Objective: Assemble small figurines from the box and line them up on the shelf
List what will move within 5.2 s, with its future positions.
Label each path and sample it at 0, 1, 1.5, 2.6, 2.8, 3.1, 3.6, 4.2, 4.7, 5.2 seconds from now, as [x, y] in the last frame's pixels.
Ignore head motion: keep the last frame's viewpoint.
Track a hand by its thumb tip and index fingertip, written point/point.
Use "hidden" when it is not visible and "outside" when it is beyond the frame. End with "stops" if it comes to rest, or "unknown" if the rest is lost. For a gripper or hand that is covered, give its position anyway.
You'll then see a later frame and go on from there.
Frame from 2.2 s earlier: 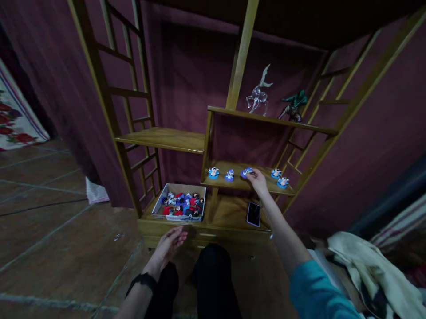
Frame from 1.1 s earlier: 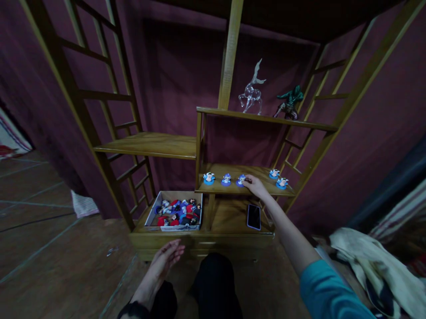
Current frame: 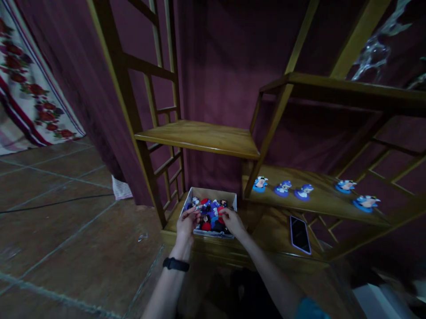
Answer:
small white figurine with purple hair: hidden [214, 201] [212, 213] [194, 204] [194, 204] [196, 205] [198, 204] [206, 203] [210, 200] [210, 200]
left hand: [197, 214]/[196, 209] [199, 211]/[198, 206] [209, 212]/[209, 208] [195, 208]/[190, 205] [195, 208]/[190, 205] [198, 208]/[194, 203] [201, 208]/[196, 203] [207, 209]/[205, 204] stops
right hand: [224, 214]/[218, 214] [214, 203]/[213, 200] [213, 216]/[212, 210] [213, 214]/[212, 211] [213, 215]/[212, 211] [211, 216]/[211, 210] [208, 206]/[209, 204] [204, 207]/[203, 205] [209, 202]/[208, 203] [210, 202]/[209, 203]

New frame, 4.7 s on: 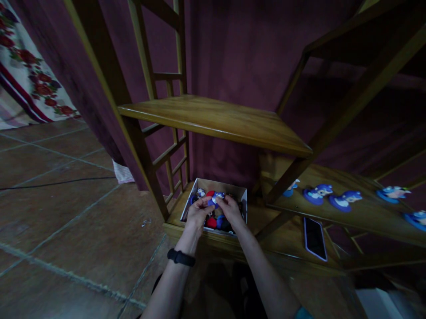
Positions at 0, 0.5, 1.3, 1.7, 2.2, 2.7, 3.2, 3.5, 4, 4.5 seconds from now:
small white figurine with purple hair: [218, 196] [219, 196] [220, 198] [218, 199] [217, 199] [218, 201] [216, 199] [213, 200] stops
left hand: [216, 207]/[212, 198] [216, 205]/[210, 197] [213, 206]/[210, 203] stops
right hand: [217, 198]/[216, 198] [218, 199]/[217, 199] [218, 201]/[217, 203] [218, 203]/[217, 207] [217, 203]/[218, 207] [217, 205]/[218, 210] [215, 204]/[215, 206] [215, 205]/[214, 204] stops

